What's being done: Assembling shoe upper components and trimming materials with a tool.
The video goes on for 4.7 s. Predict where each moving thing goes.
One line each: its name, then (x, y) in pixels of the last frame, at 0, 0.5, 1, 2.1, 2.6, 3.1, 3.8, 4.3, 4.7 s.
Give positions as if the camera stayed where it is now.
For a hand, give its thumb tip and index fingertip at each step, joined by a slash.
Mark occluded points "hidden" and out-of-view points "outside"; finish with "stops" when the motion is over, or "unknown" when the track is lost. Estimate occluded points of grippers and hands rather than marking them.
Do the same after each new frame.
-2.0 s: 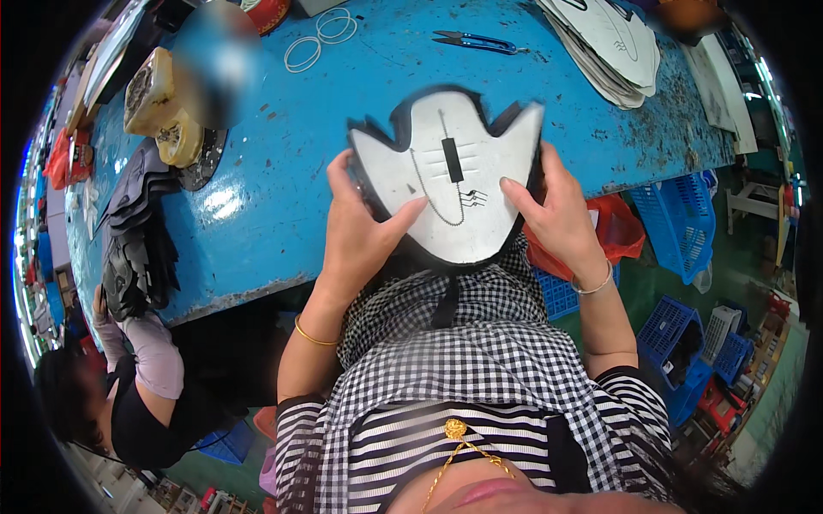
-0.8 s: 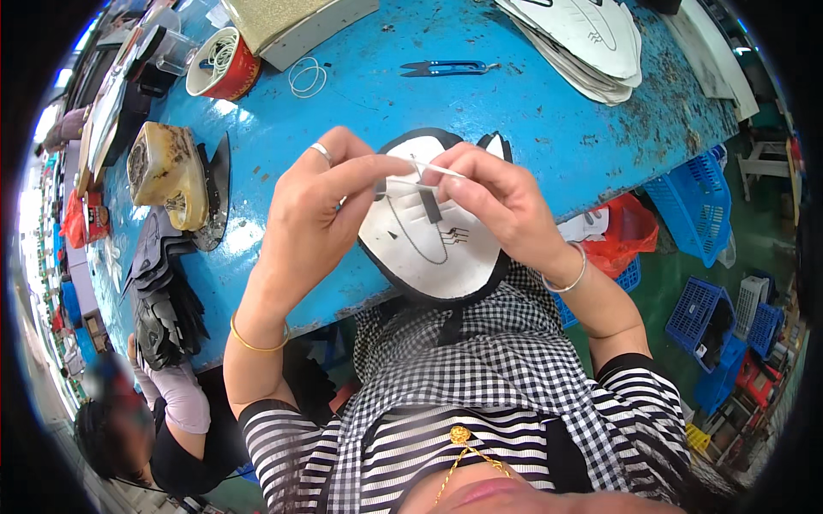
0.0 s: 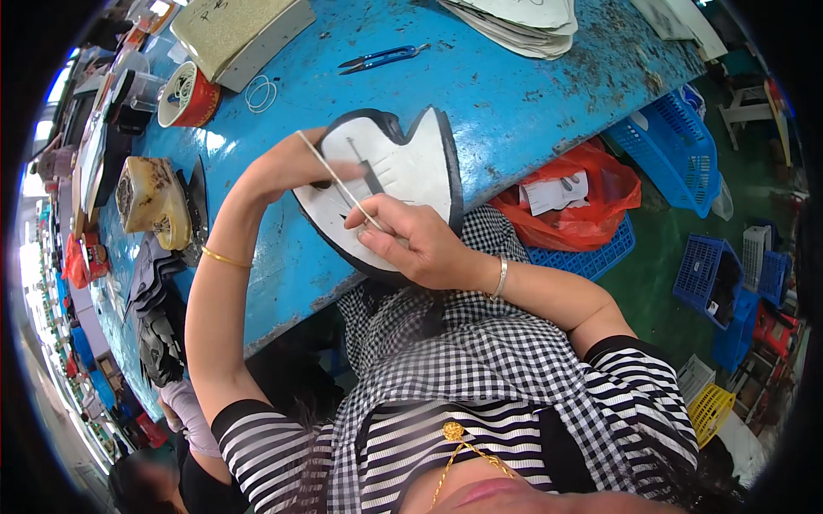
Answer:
stack of white shoe uppers with black rims: (386, 186) (429, 249) (548, 263) (583, 229) stops
fanned stack of white shoe uppers: (517, 21) (517, 21) (517, 21) (517, 21) outside (456, 46) (381, 278) (351, 196) (328, 259)
long black tape strip: hidden hidden hidden hidden hidden hidden hidden (362, 301) (382, 301)
left hand: (359, 178)/(348, 154) (379, 283)/(384, 230) (545, 279)/(555, 242) (558, 158)/(555, 132) outside/(462, 5) (385, 59)/(422, 44) (307, 354)/(323, 282) (285, 174)/(247, 133) (306, 317)/(307, 303)
right hand: (365, 235)/(355, 222) (532, 208)/(519, 217) (565, 214)/(570, 186) (588, 25)/(579, 21) outside (604, 26)/(543, 30) (425, 243)/(415, 216) (435, 280)/(437, 275) (434, 334)/(442, 322)

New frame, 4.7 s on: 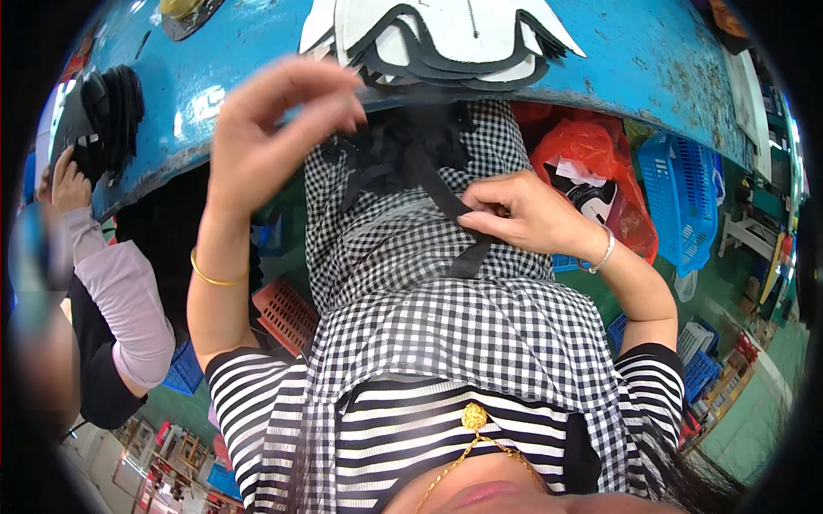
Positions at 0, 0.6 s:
long black tape strip: (418, 157) (376, 136)
left hand: (341, 107)/(354, 88) (287, 148)/(290, 135)
right hand: (466, 224)/(475, 215) (439, 150)/(439, 125)

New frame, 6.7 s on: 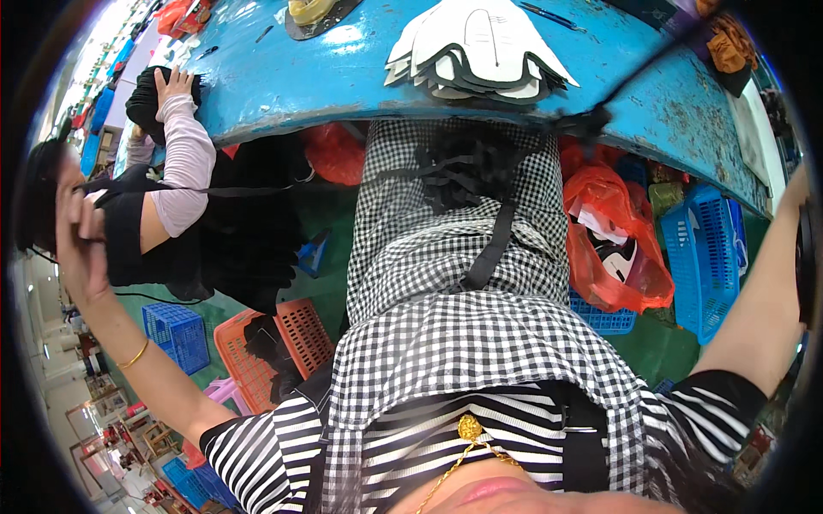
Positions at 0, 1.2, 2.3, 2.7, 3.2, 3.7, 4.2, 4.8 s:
long black tape strip: (469, 164) (469, 116) (350, 162) (357, 143) (452, 109) (456, 109) outside (571, 81)
blue thread snips: (550, 15) (550, 15) (550, 15) (550, 15) (550, 15) (550, 15) (628, 44) (662, 72)
left hand: (71, 201)/(76, 173) (309, 201)/(312, 203) (312, 121)/(382, 104) (304, 87)/(358, 73) (443, 128)/(466, 141) (478, 124)/(477, 100) outside (566, 85)/(567, 78)
right hand: (728, 144)/(705, 140) (244, 241)/(269, 207) (381, 181)/(374, 154) (484, 247)/(485, 236) (451, 111)/(439, 69) (509, 101)/(510, 110) (628, 56)/(635, 41) (658, 107)/(658, 100)

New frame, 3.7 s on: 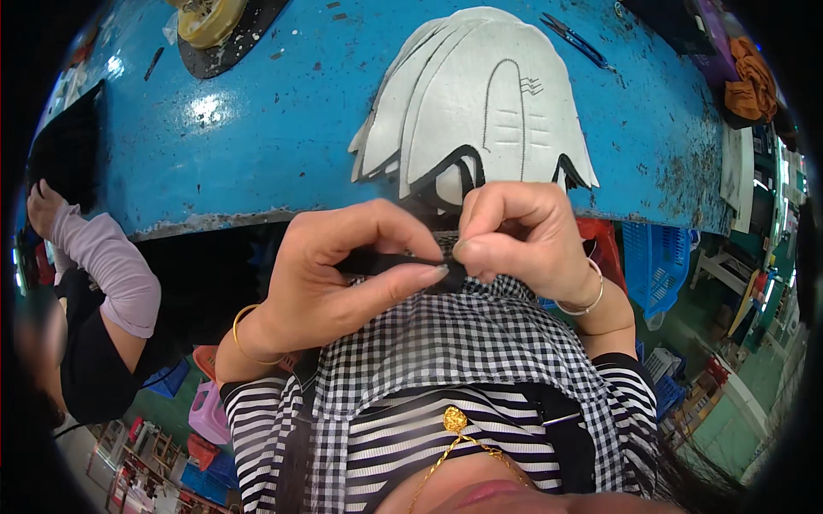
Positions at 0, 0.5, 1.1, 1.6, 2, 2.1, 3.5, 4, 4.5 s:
long black tape strip: (405, 266) (276, 59) (511, 138) (515, 129) (518, 124) (519, 124) (449, 56) (482, 132) (488, 131)
blue thread snips: (576, 41) (574, 50) (612, 132) (553, 182) (548, 151) (551, 141) hidden (617, 165) (522, 174)
white and black shoe upper: (499, 113) (499, 113) (499, 113) (499, 113) (499, 113) (499, 113) (613, 119) (604, 113) (604, 113)
left hand: (427, 276)/(423, 249) (337, 89)/(324, 71) (505, 146)/(507, 133) (504, 123)/(505, 103) (503, 110)/(503, 99) (504, 111)/(505, 102) (463, 86)/(465, 75) (479, 148)/(481, 137) (487, 144)/(483, 123)
right hand: (455, 255)/(454, 256) (572, 56)/(583, 38) (602, 146)/(603, 134) (555, 192)/(557, 175) (552, 159)/(555, 142) (552, 149)/(555, 134) (662, 137)/(649, 116) (599, 164)/(600, 145) (533, 184)/(531, 168)

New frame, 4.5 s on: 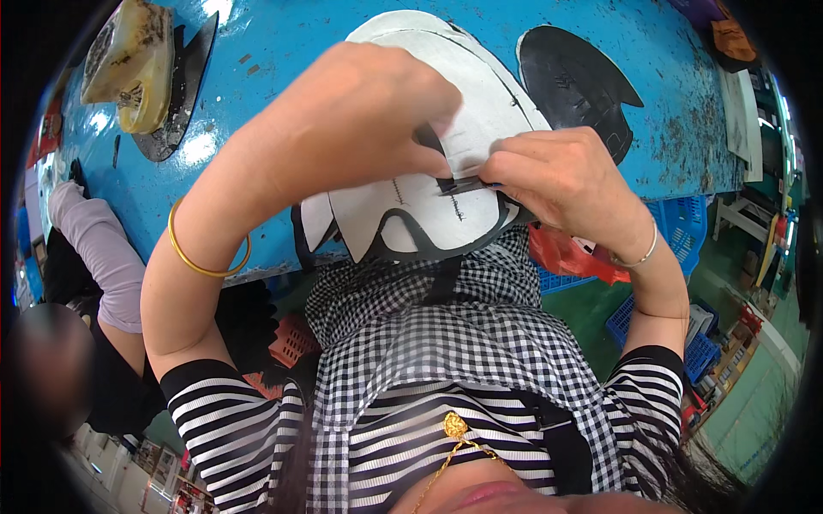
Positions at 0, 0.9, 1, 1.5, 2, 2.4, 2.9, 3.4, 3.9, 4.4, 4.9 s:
long black tape strip: (431, 141) (395, 90) (374, 78) (294, 8) (373, 148) (380, 136) (375, 145) (361, 130) (286, 99) (240, 144) (296, 95)
blue thread snips: (478, 182) (493, 112) (494, 155) (596, 126) (647, 115) (438, 184) (427, 168) (426, 146) (369, 218) (366, 183) (435, 158)
white and black shoe upper: (437, 161) (437, 161) (437, 161) (478, 65) (559, 94) (559, 94) (559, 94) (559, 94) (559, 94) (559, 94) hidden
white and black shoe upper: hidden hidden hidden (383, 171) (383, 171) (383, 171) (383, 171) (383, 171) (383, 171) (353, 186) (602, 84)
left hand: (432, 156)/(422, 133) (404, 118)/(395, 102) (392, 94)/(380, 92) (235, 18)/(255, 4) (378, 181)/(379, 165) (376, 147)/(365, 126) (377, 161)/(372, 148) (366, 148)/(367, 131) (312, 107)/(324, 103) (256, 156)/(261, 143) (331, 116)/(325, 109)
right hand: (497, 188)/(490, 173) (482, 132)/(501, 99) (480, 165)/(482, 129) (548, 97)/(525, 63) (643, 121)/(634, 113) (472, 188)/(466, 178) (457, 172)/(450, 156) (433, 174)/(451, 134) (403, 214)/(386, 175) (388, 190)/(371, 159) (649, 104)/(635, 94)

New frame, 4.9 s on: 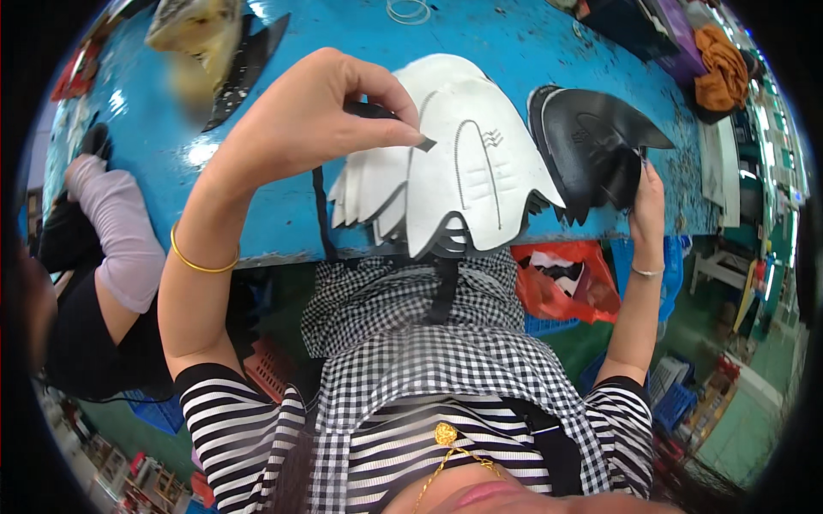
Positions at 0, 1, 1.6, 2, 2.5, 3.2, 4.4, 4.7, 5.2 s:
long black tape strip: (379, 113) (477, 164) (434, 151) (448, 154) (444, 146) (432, 130) (358, 162) (297, 189) (285, 201)
blue thread snips: (473, 189) (575, 173) (530, 152) (508, 184) (481, 163) (475, 220) (456, 153) (494, 142) (569, 104)
left hand: (408, 138)/(400, 131) (477, 177)/(473, 160) (441, 181)/(442, 169) (448, 165)/(444, 146) (436, 145)/(429, 130) (432, 143)/(428, 129) (376, 176)/(371, 170) (304, 196)/(304, 192) (300, 206)/(300, 199)
right hand: (636, 159)/(625, 150) (544, 183)/(546, 170) (517, 158)/(517, 144) (512, 185)/(512, 170) (497, 180)/(497, 162) (485, 202)/(481, 184) (440, 177)/(461, 128) (471, 165)/(487, 149) (544, 117)/(549, 102)

